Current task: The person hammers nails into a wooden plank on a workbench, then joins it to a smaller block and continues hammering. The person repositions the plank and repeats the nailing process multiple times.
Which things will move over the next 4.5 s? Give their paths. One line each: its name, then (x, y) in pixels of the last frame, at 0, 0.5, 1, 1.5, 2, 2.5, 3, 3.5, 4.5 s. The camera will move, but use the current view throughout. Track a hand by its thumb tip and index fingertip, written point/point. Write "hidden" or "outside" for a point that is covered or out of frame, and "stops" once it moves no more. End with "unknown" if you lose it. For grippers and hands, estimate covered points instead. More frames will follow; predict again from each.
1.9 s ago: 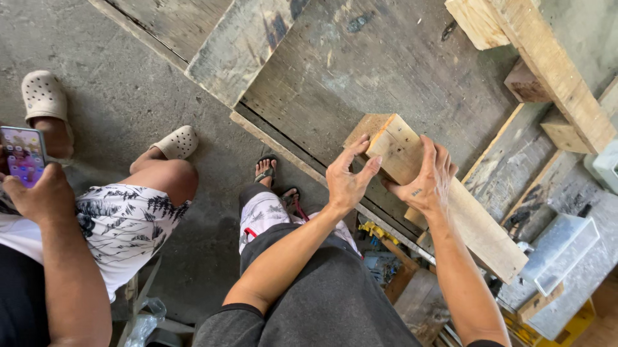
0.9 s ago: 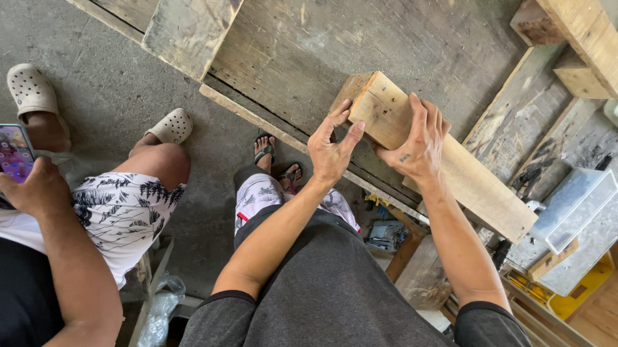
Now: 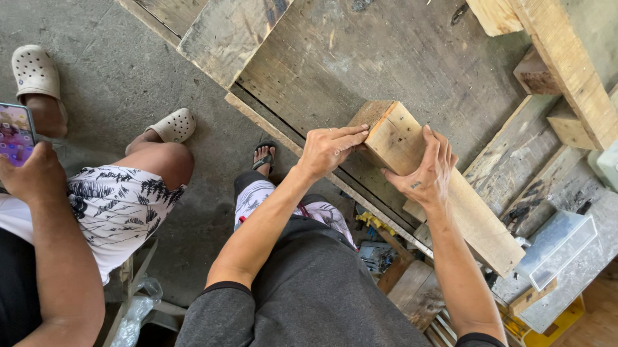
long wooden plank: (447, 188) (445, 187) (443, 192) (446, 192) (440, 188) (431, 188) (425, 182) (454, 194) (454, 194)
claw hammer with black handle: (495, 274) (495, 274) (495, 274) (495, 274) (495, 274) (495, 274) (495, 274) (486, 262) (441, 170)
metal nail: hidden hidden (303, 130) (387, 133) (392, 134) (384, 127) (389, 136) (374, 125) (392, 132)
left hand: (355, 145)/(365, 134) (366, 156)/(359, 131) (317, 121)/(314, 118) (375, 111)/(376, 105) (370, 107)/(369, 101) (361, 99)/(360, 92) (364, 107)/(364, 100) (346, 104)/(347, 103) (380, 110)/(378, 101)
right hand: (385, 173)/(427, 127) (384, 172)/(426, 126) (376, 166)/(419, 118) (365, 156)/(409, 106) (359, 152)/(403, 100) (367, 154)/(407, 100) (362, 156)/(400, 107) (480, 256)/(490, 263) (427, 189)/(429, 171)

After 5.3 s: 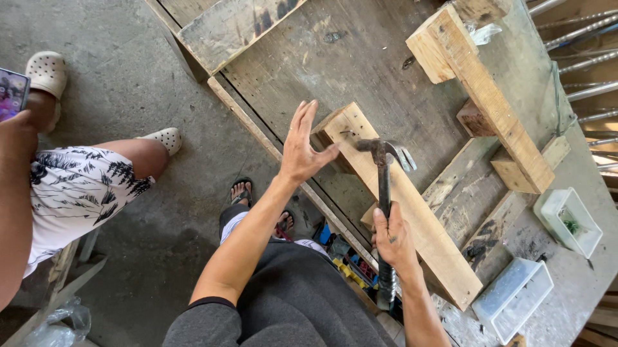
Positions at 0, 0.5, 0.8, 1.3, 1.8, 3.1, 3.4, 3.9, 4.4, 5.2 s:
left hand: (343, 145)/(322, 106) (361, 156)/(332, 124) (364, 161)/(337, 123) (367, 184)/(330, 124) (371, 179)/(329, 124) (360, 156)/(333, 125) (360, 154)/(333, 124) (355, 153)/(330, 123) (354, 149)/(329, 120) (354, 146)/(328, 116)
right hand: (377, 211)/(380, 214) (387, 221)/(385, 218) (393, 223)/(390, 221) (387, 226)/(385, 225) (387, 225)/(386, 225) (387, 222)/(385, 221) (388, 220)/(385, 221) (386, 216)/(385, 217) (383, 215)/(382, 218) (385, 207)/(387, 213)

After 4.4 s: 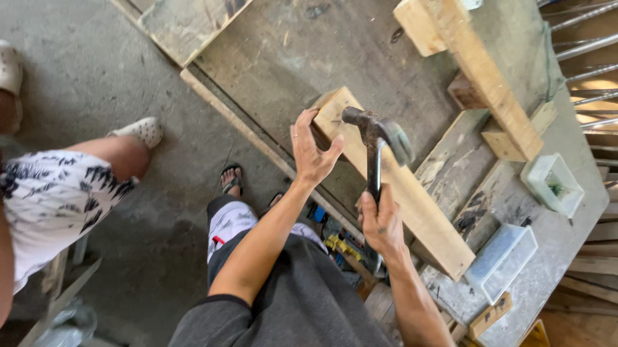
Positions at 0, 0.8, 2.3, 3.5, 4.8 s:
long wooden plank: (396, 183) (397, 183) (398, 184) (400, 197) (401, 198)
claw hammer with black handle: (374, 175) (384, 176) (384, 196) (350, 201) (339, 220)
small wooden block: (320, 108) (318, 111) (324, 132) (319, 124) (316, 121)
left hand: (345, 134)/(316, 105) (345, 131)/(315, 100) (328, 155)/(359, 108) (314, 160)/(357, 120) (311, 156)/(343, 122)
right hand: (377, 200)/(376, 202) (379, 190)/(381, 196) (375, 207)/(376, 215) (342, 201)/(336, 206) (320, 227)/(318, 229)

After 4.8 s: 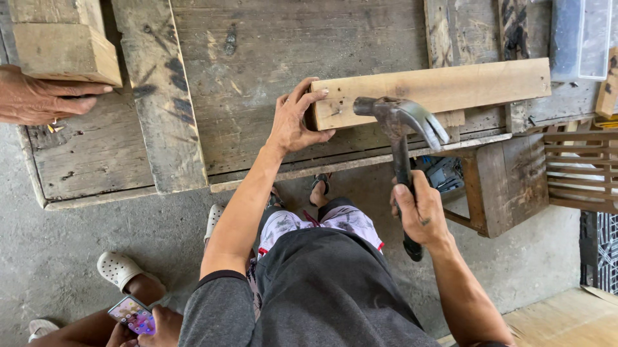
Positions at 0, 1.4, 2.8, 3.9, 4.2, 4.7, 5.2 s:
long wooden plank: (432, 92) (429, 89) (428, 89) (440, 83) (447, 67) (453, 51) (417, 55)
claw hammer with black handle: (402, 164) (463, 157) (377, 161) (375, 165) (469, 157) (432, 181) (491, 187)
small wooden block: (310, 112) (308, 109) (309, 116) (317, 113) (329, 116) (334, 113) (303, 117)
left hand: (333, 138)/(329, 91) (333, 131)/(328, 83) (328, 82)/(327, 68) (334, 79)/(331, 63) (341, 85)/(337, 69) (338, 85)/(329, 64) (431, 81)/(430, 11)
right hand: (394, 183)/(393, 184) (445, 186)/(441, 179) (369, 166)/(379, 162) (375, 166)/(382, 173) (435, 182)/(428, 175) (419, 190)/(414, 197) (474, 194)/(470, 191)

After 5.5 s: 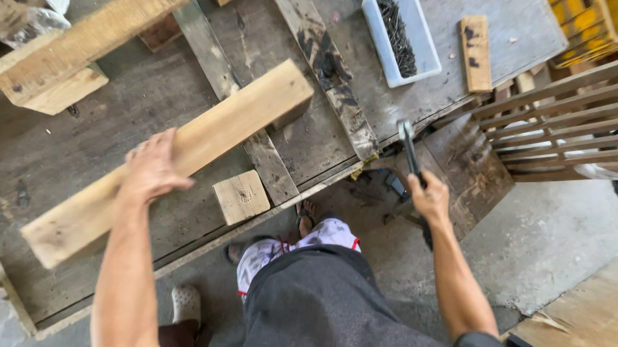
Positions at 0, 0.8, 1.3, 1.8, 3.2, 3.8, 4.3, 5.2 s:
long wooden plank: (174, 162) (205, 172) (204, 185) (216, 207) (225, 205) (223, 206) (226, 202) (226, 202)
claw hammer with black handle: (415, 172) (379, 123) stops
small wooden block: (82, 253) (107, 248) hidden hidden hidden (142, 283) (143, 278) (143, 278)
small wooden block: (241, 197) (241, 197) (245, 199) (251, 210) (250, 219) (250, 212) (241, 216) (257, 208)
left hand: (195, 186)/(175, 126) (243, 205)/(204, 199) (272, 198)/(216, 202) (272, 193)/(222, 209) (265, 213)/(225, 208) (257, 210)/(232, 197) (256, 217)/(228, 192) (258, 202)/(244, 182)
right hand: (410, 176)/(416, 170) (339, 155)/(335, 114) (311, 155)/(274, 117) (319, 174)/(285, 136) (336, 179)/(304, 119) (348, 160)/(330, 105) (364, 166)/(367, 160) (256, 196)/(258, 177)

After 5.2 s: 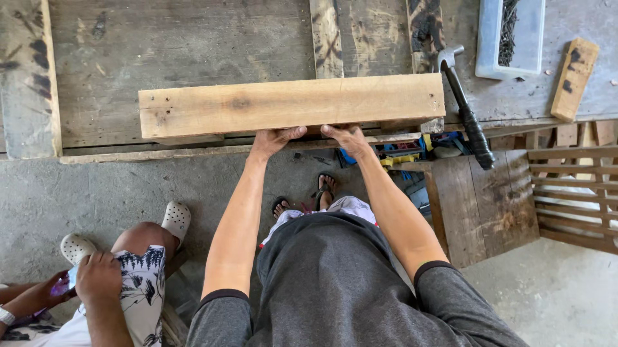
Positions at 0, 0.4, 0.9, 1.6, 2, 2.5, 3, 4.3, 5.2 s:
claw hammer with black handle: (464, 106) (464, 106) (464, 106) (464, 106) (464, 106) (464, 106) (455, 101) (466, 160) (436, 154)
small wooden block: (309, 131) (300, 138) (283, 140) hidden hidden hidden hidden (291, 128) (291, 128)
metal nail: hidden hidden hidden (499, 51) (394, 143) (285, 141) (275, 153) (286, 189) (274, 194)
left hand: (311, 128)/(303, 107) (291, 135)/(275, 117) (269, 126)/(261, 121) (282, 168)/(276, 164) (380, 161)/(382, 137) (304, 136)/(301, 125) (284, 143)/(277, 136) (292, 184)/(290, 176) (276, 185)/(275, 175)
right hand: (312, 121)/(316, 109) (327, 150)/(334, 134) (399, 110)/(404, 90) (490, 37)/(502, 37) (400, 144)/(400, 146) (460, 106)/(467, 101) (445, 115)/(460, 106) (460, 165)/(457, 162) (432, 145)/(427, 146)

